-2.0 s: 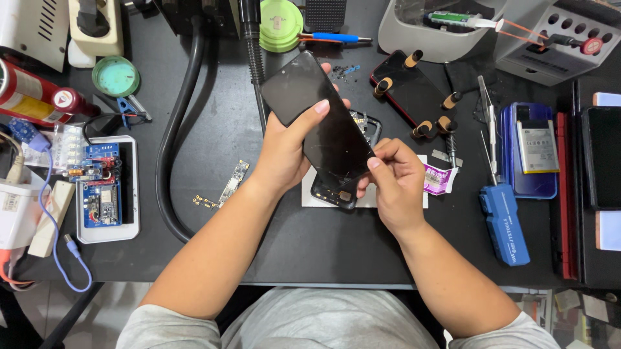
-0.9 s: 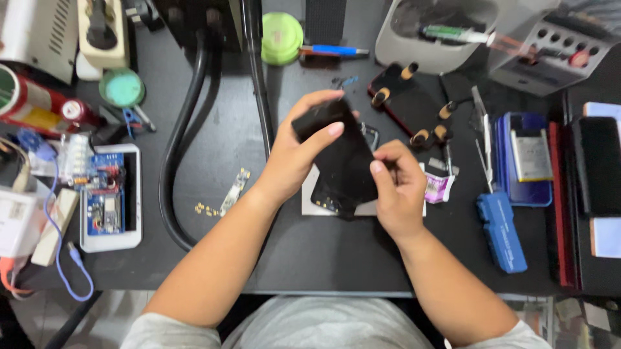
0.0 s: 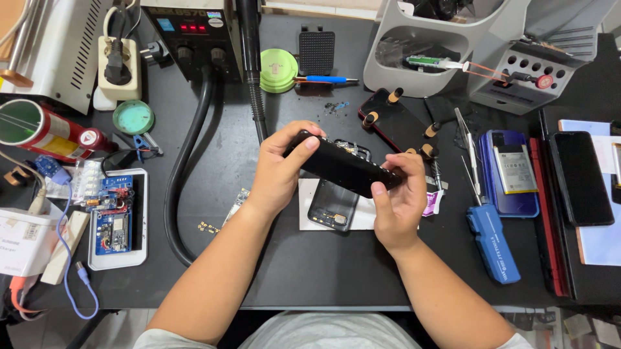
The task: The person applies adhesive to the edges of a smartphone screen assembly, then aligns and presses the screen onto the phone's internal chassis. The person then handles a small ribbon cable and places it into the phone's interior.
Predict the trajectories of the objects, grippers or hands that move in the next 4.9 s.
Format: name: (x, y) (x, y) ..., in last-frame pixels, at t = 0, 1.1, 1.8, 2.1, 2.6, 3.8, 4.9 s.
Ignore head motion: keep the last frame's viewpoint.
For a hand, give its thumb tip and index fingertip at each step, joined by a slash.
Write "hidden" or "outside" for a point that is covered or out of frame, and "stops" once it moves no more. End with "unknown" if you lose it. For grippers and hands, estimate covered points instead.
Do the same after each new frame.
smartphone screen assembly: (342, 166) (349, 165) (360, 162) (359, 163) (356, 163) (349, 163) (346, 147)
left hand: (314, 142)/(318, 135) (282, 124)/(296, 120) (310, 142)/(325, 136) (320, 148)/(321, 145) (317, 147)/(320, 146) (307, 145)/(319, 137) (322, 136)/(326, 128)
right hand: (374, 184)/(387, 160) (379, 179)/(388, 174) (387, 169)/(397, 165) (382, 174)/(390, 170) (382, 173)/(392, 170) (374, 171)/(382, 167) unknown

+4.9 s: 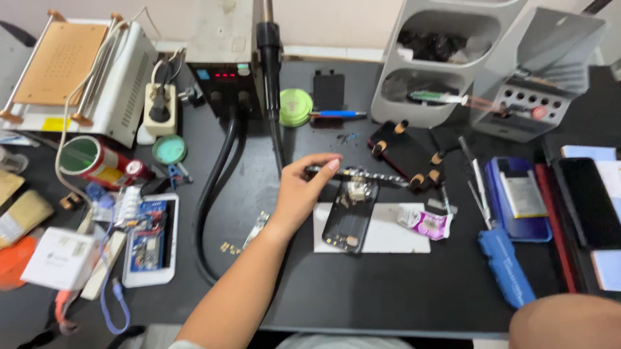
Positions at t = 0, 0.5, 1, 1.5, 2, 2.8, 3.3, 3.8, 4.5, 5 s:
smartphone screen assembly: (357, 175) (359, 177) (355, 174) (359, 185) (357, 184) (354, 181) (366, 176) (390, 173) (389, 175) (373, 169)
left hand: (335, 165)/(339, 158) (336, 166)/(340, 158) (335, 168)/(337, 159) (345, 176)/(347, 169) (334, 175)/(348, 167) (317, 163)/(330, 139) (262, 346)/(275, 325) (220, 303)/(217, 294) (209, 322)/(213, 312) outside

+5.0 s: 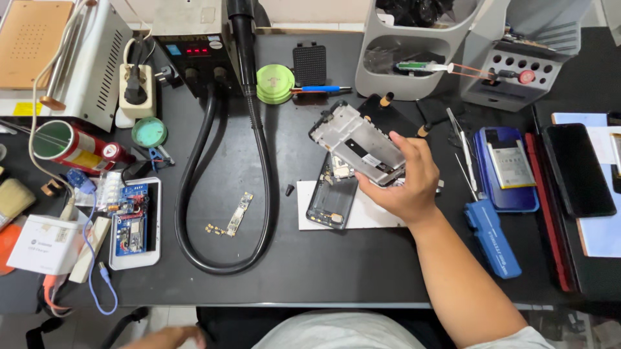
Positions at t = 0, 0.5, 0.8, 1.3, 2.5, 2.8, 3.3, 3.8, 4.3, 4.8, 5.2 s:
smartphone screen assembly: (359, 144) (373, 133) (371, 138) (363, 178) (362, 207) (364, 209) (355, 216) stops
black phone chassis with circuit board: (334, 191) (334, 191) (336, 178) (312, 163) (314, 166) (314, 166) (315, 164) (314, 162) (308, 140) (286, 124) (348, 164)
purple and white glue tube: (418, 193) (418, 193) (418, 193) (418, 193) (430, 173) (431, 172) (443, 169) (448, 168) (500, 170) (481, 169) (413, 171)
left hand: (187, 346)/(205, 334) (331, 192)/(323, 154) (344, 199)/(320, 148) (340, 205)/(335, 154) (363, 216)/(359, 174) (365, 222)/(361, 181) (322, 188)/(300, 136) (320, 186)/(300, 138) (315, 165)/(287, 124) (301, 154)/(267, 110) (358, 189)/(334, 146)
right hand: (361, 171)/(392, 133) (366, 160)/(403, 124) (366, 173)/(401, 131) (355, 216)/(387, 174) (420, 171)/(439, 150) (419, 170)/(440, 150) (434, 166)/(457, 150) (441, 168)/(464, 153) (503, 163)/(527, 154) (480, 161)/(506, 151) (401, 173)/(423, 157)

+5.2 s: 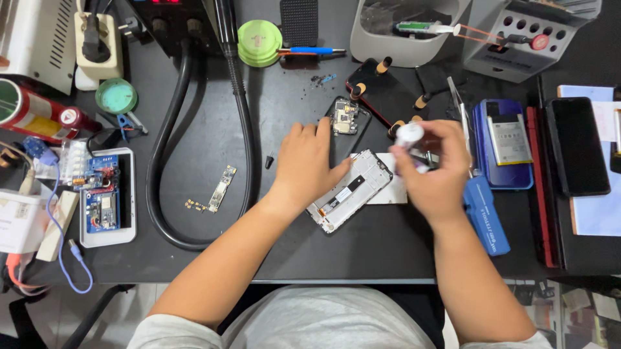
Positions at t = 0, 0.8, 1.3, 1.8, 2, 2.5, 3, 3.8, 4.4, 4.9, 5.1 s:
purple and white glue tube: (411, 145) (253, 98) (329, 135) (331, 141) stops
small black glue cap: (269, 162) (331, 144) (381, 130) (373, 144) (372, 144) (369, 143) (366, 141) (371, 143) stops
left hand: (349, 162)/(325, 115) (270, 90)/(257, 69) (350, 140)/(331, 135) (348, 152)/(331, 142) stops
right hand: (395, 147)/(419, 130) (279, 166)/(273, 160) (375, 134)/(383, 128) (368, 147)/(376, 141) (366, 148)/(375, 142) (363, 148)/(372, 141) (363, 146)/(369, 138) (371, 146)/(376, 140) stops

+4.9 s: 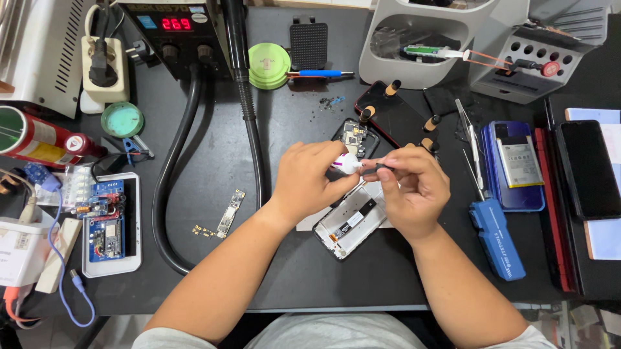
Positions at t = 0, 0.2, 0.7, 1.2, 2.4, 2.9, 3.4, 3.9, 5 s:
purple and white glue tube: (343, 164) (344, 165) (343, 165) (343, 166) (354, 171) (310, 113) (287, 120) (279, 130) (279, 130)
small black glue cap: (382, 167) (382, 169) (379, 169) (366, 167) hidden (323, 102) (298, 112) (286, 102) (286, 102)
left hand: (358, 176)/(342, 160) (358, 177)/(342, 160) (357, 178)/(342, 160) (354, 178)/(341, 159) (355, 176)/(349, 160) (299, 129)/(306, 105) (287, 136)/(293, 118) (340, 156)/(327, 131) (339, 173)/(329, 124)
right hand: (380, 168)/(387, 162) (379, 171)/(385, 163) (375, 173)/(381, 165) (356, 169)/(366, 165) (362, 168)/(370, 169) (364, 155)/(385, 133) (359, 154)/(376, 139) (365, 151)/(380, 138) (382, 155)/(388, 144)

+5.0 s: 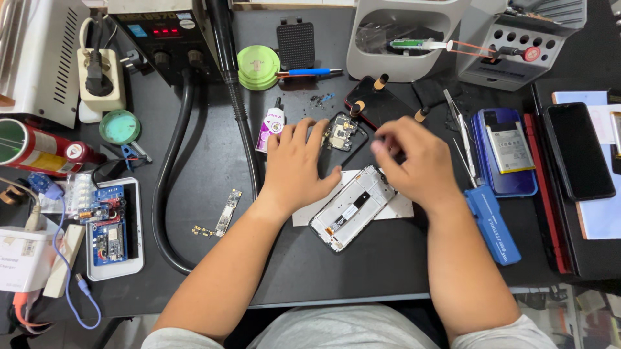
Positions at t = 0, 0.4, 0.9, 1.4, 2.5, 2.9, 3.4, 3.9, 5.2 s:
smartphone screen assembly: (352, 208) (351, 209) (355, 179) (338, 136) (351, 145) (330, 160) (287, 121) (291, 123) (328, 157)
black phone chassis with circuit board: (336, 150) (336, 150) (321, 185) stops
left hand: (335, 169)/(322, 122) (339, 156)/(331, 132) (352, 174)/(360, 162) (324, 133)/(337, 125) (283, 119)/(334, 124) (324, 138)/(338, 130) (264, 105)/(282, 89) (265, 105)/(285, 93) (341, 158)/(337, 123)
right hand: (375, 149)/(381, 138) (372, 175)/(369, 160) (382, 139)/(388, 125) (356, 150)/(355, 141) (400, 125)/(414, 100) (398, 122)/(397, 117) (331, 157)/(331, 138) (334, 157)/(327, 145) (372, 127)/(374, 117)

